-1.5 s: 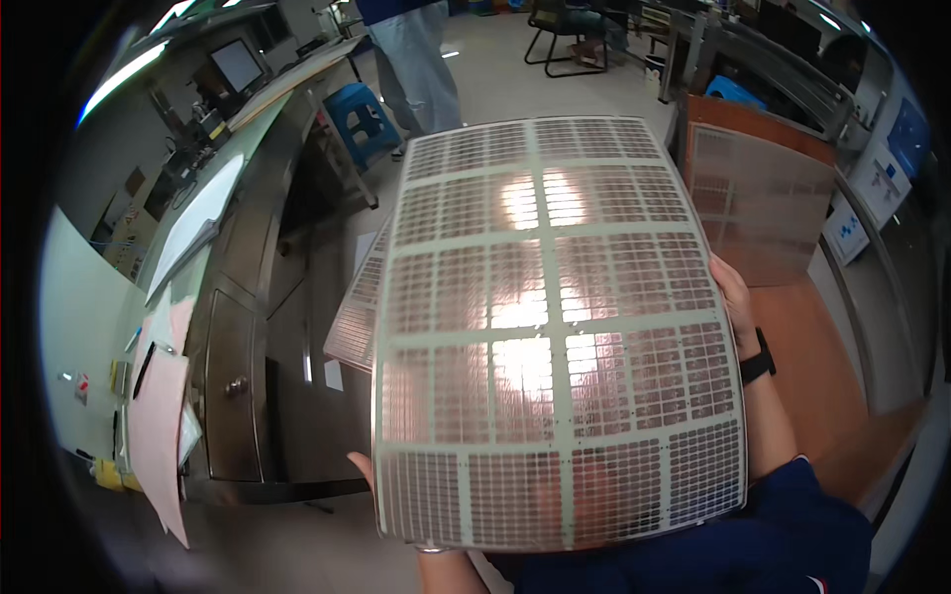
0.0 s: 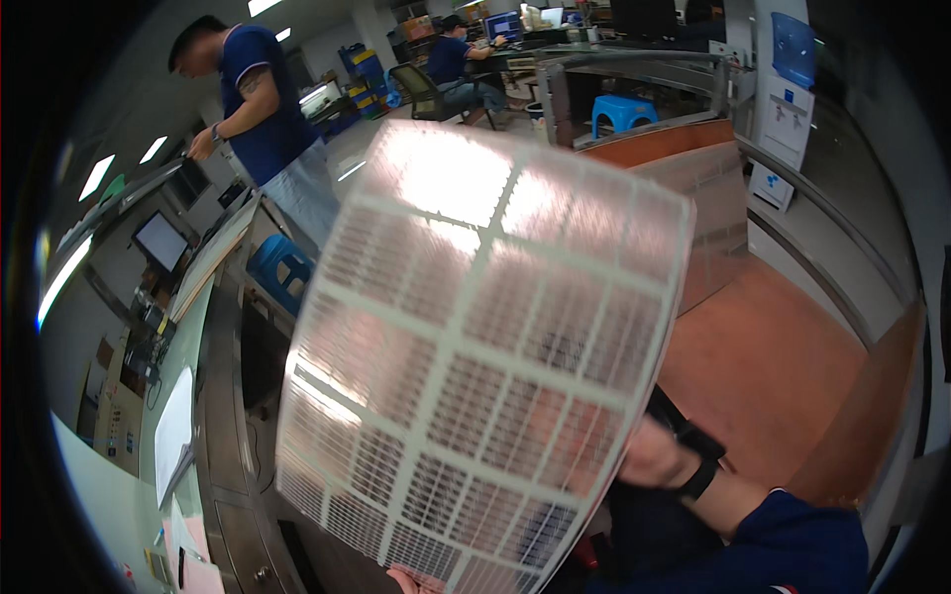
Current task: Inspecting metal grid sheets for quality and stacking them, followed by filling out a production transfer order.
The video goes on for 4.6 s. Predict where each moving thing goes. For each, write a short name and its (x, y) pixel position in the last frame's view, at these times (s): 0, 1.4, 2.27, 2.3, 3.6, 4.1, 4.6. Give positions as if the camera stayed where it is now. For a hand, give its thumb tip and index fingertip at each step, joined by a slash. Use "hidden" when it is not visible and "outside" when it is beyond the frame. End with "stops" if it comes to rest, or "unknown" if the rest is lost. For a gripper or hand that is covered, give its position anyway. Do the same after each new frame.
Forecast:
copper grid sheet: (453, 339) (644, 239) stops
copper grid sheet: hidden (413, 417) (421, 413) (417, 413) (530, 431) (532, 464) (492, 461)
left hand: (393, 572)/(408, 546) (334, 516)/(322, 505) (383, 561)/(370, 547) (390, 565)/(379, 545) (384, 591)/(391, 574) (283, 572)/(280, 553) (344, 554)/(344, 525)
right hand: (627, 450)/(592, 405) (610, 288)/(599, 267) (548, 420)/(533, 418) (547, 423)/(531, 421) (710, 306)/(664, 305) (664, 281)/(655, 288) (680, 317)/(658, 321)

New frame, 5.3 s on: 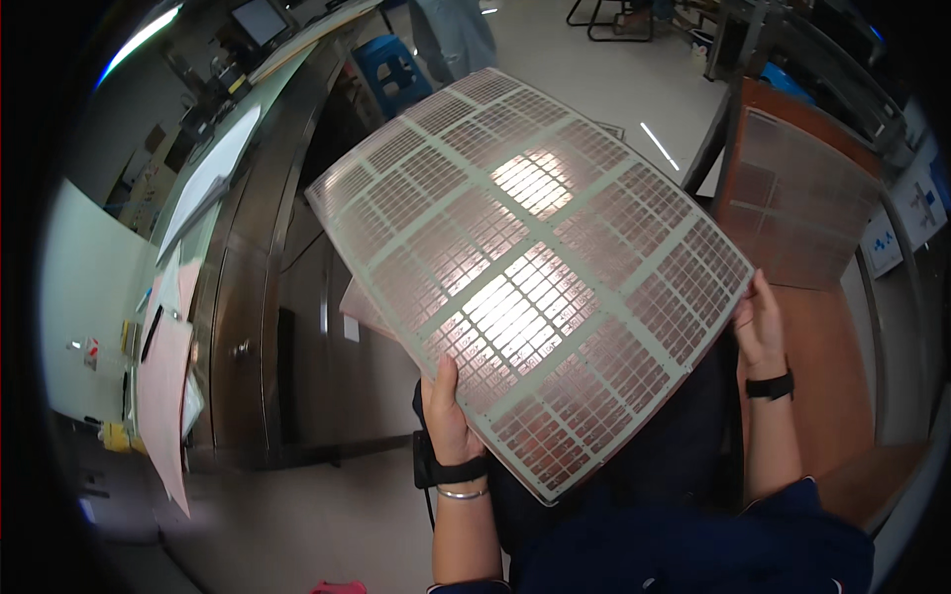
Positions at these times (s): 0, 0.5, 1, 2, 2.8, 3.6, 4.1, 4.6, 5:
copper grid sheet: (538, 245) (535, 236) (547, 247) (550, 249) (560, 260) (577, 183) (557, 253) (574, 261) (601, 248)
left hand: (446, 357)/(454, 328) (453, 343)/(457, 317) (454, 341)/(463, 320) (454, 344)/(461, 323) (427, 360)/(450, 346) (461, 387)/(479, 349) (418, 399)/(426, 389) (410, 400)/(417, 387) (396, 406)/(385, 408)
right hand: (760, 272)/(740, 264) (740, 263)/(724, 264) (746, 260)/(733, 266) (744, 261)/(733, 268) (758, 257)/(735, 274) (709, 229)/(687, 211) (772, 242)/(759, 229) (773, 253)/(759, 239) (778, 251)/(761, 238)

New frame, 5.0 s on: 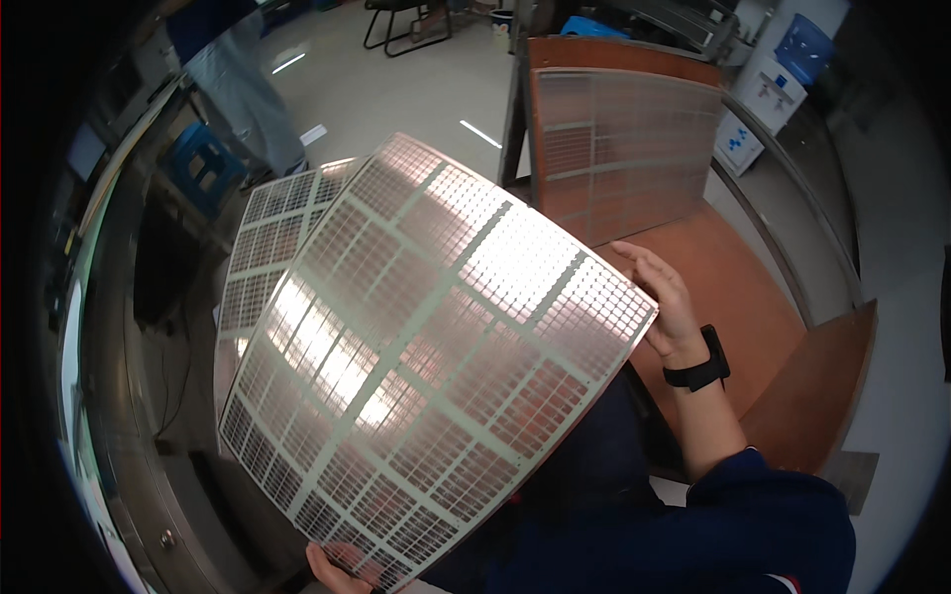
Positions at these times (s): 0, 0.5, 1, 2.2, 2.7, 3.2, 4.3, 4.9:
copper grid sheet: (413, 339) (415, 340) (445, 377) (469, 351) (433, 393) (431, 376) (416, 364) (413, 313)
left hand: (306, 547)/(302, 545) (306, 536)/(322, 536) (305, 540)/(315, 529) (298, 515)/(300, 484) (295, 542)/(287, 504) (303, 546)/(287, 507) (290, 554)/(272, 534) (288, 546)/(290, 517)
right hand: (641, 258)/(614, 247) (639, 264)/(611, 252) (617, 306)/(590, 303) (656, 283)/(630, 278) (700, 286)/(677, 273) (682, 288)/(658, 280) (671, 335)/(653, 300) (677, 370)/(636, 316)

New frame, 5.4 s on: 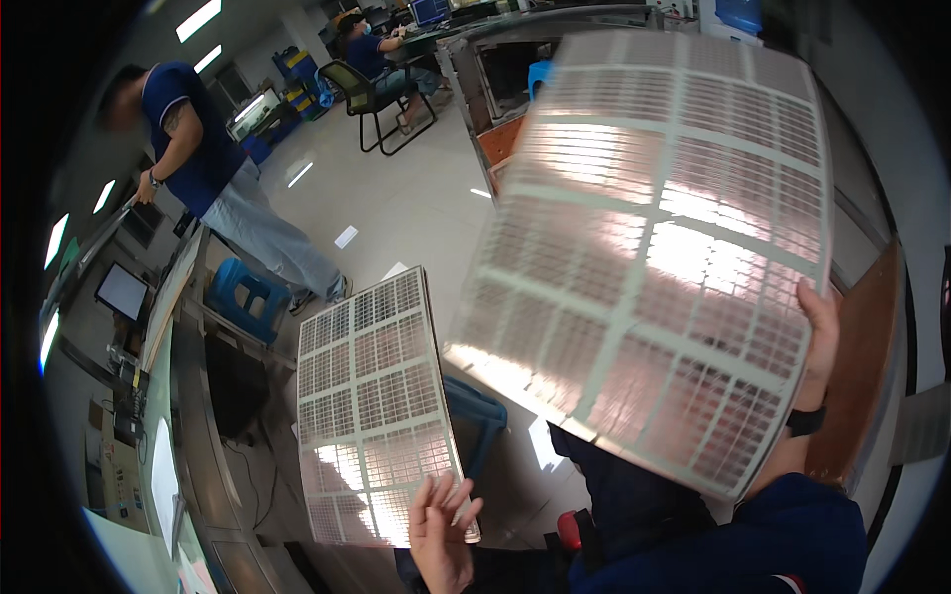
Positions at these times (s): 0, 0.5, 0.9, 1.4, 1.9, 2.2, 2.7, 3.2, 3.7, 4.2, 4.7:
copper grid sheet: (654, 245) (700, 292) (586, 221) stops
copper grid sheet: (361, 401) (361, 401) (361, 401) (380, 423) (440, 402) (438, 400) (429, 409) (432, 409) (434, 405) (438, 410) (444, 416)
left hand: (431, 508)/(426, 478) (384, 548)/(380, 527) (361, 543)/(358, 531) (406, 527)/(386, 512) (392, 545)/(396, 535) (396, 531)/(407, 535) (387, 535)/(404, 532) (368, 569)/(401, 550) (374, 589)/(408, 561) (372, 586)/(409, 559) (362, 582)/(406, 555)
right hand: (801, 284)/(790, 251) (759, 277)/(758, 262) (583, 227)/(577, 206) (486, 438)/(485, 440) (570, 360)/(563, 373) (569, 352)/(557, 363) (560, 360)/(546, 367) (581, 352)/(564, 357) (599, 361)/(598, 378) (608, 351)/(594, 357) (601, 347)/(585, 354)

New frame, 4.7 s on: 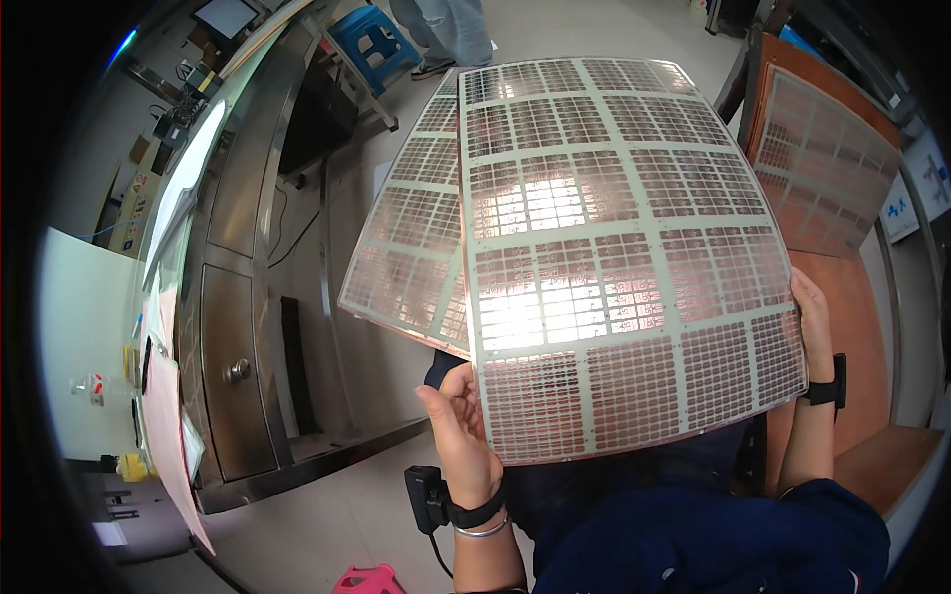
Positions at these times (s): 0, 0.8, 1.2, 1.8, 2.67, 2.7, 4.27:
copper grid sheet: (639, 226) (680, 187) (631, 161) (590, 300) stops
left hand: (411, 388)/(490, 371) (457, 372)/(473, 374) (498, 393)/(512, 353) (387, 394)/(395, 384) (369, 385)/(355, 384) (368, 385)/(352, 385) (431, 345)/(456, 318)
right hand: (795, 274)/(772, 268) (812, 213)/(787, 200) (780, 241)/(757, 217) (803, 306)/(786, 297) (771, 246)/(745, 236) (769, 243)/(743, 233) (806, 269)/(789, 272)

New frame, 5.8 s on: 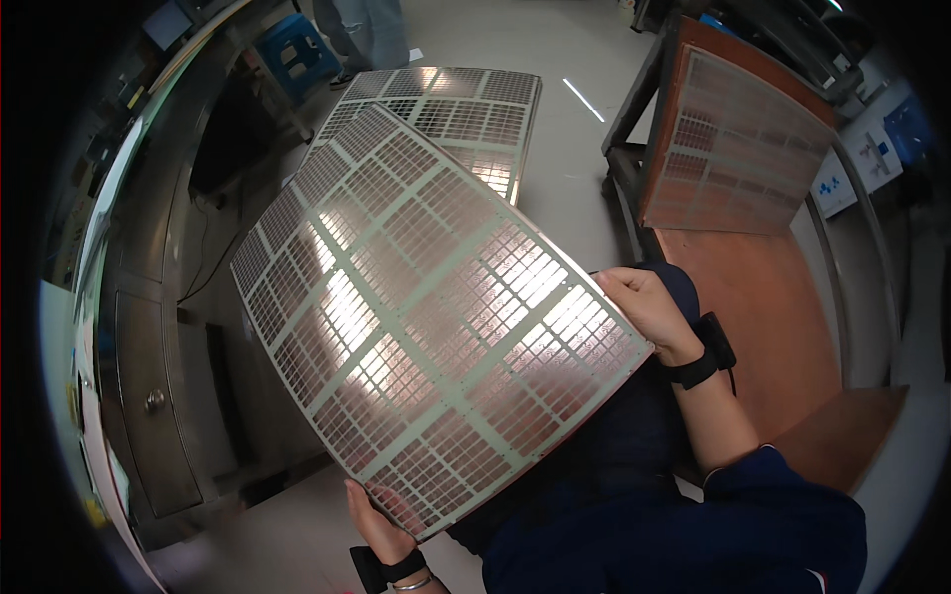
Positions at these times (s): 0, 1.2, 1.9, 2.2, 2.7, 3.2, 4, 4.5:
copper grid sheet: (409, 327) (518, 180) (487, 258) (472, 256) (482, 253) (675, 77) (767, 253) (737, 133)
left hand: (347, 482)/(362, 467) (330, 469)/(346, 409) (314, 459)/(307, 432) (314, 458)/(308, 430) (310, 455)/(321, 432) (396, 374)/(425, 320) (293, 349)/(300, 331) (266, 316)/(250, 303)
right hand: (600, 274)/(581, 287) (696, 214)/(665, 195) (719, 288)/(704, 248) (711, 304)/(686, 256) (702, 315)/(679, 263) (757, 310)/(754, 269) (838, 270)/(827, 263) (589, 207)/(578, 189)

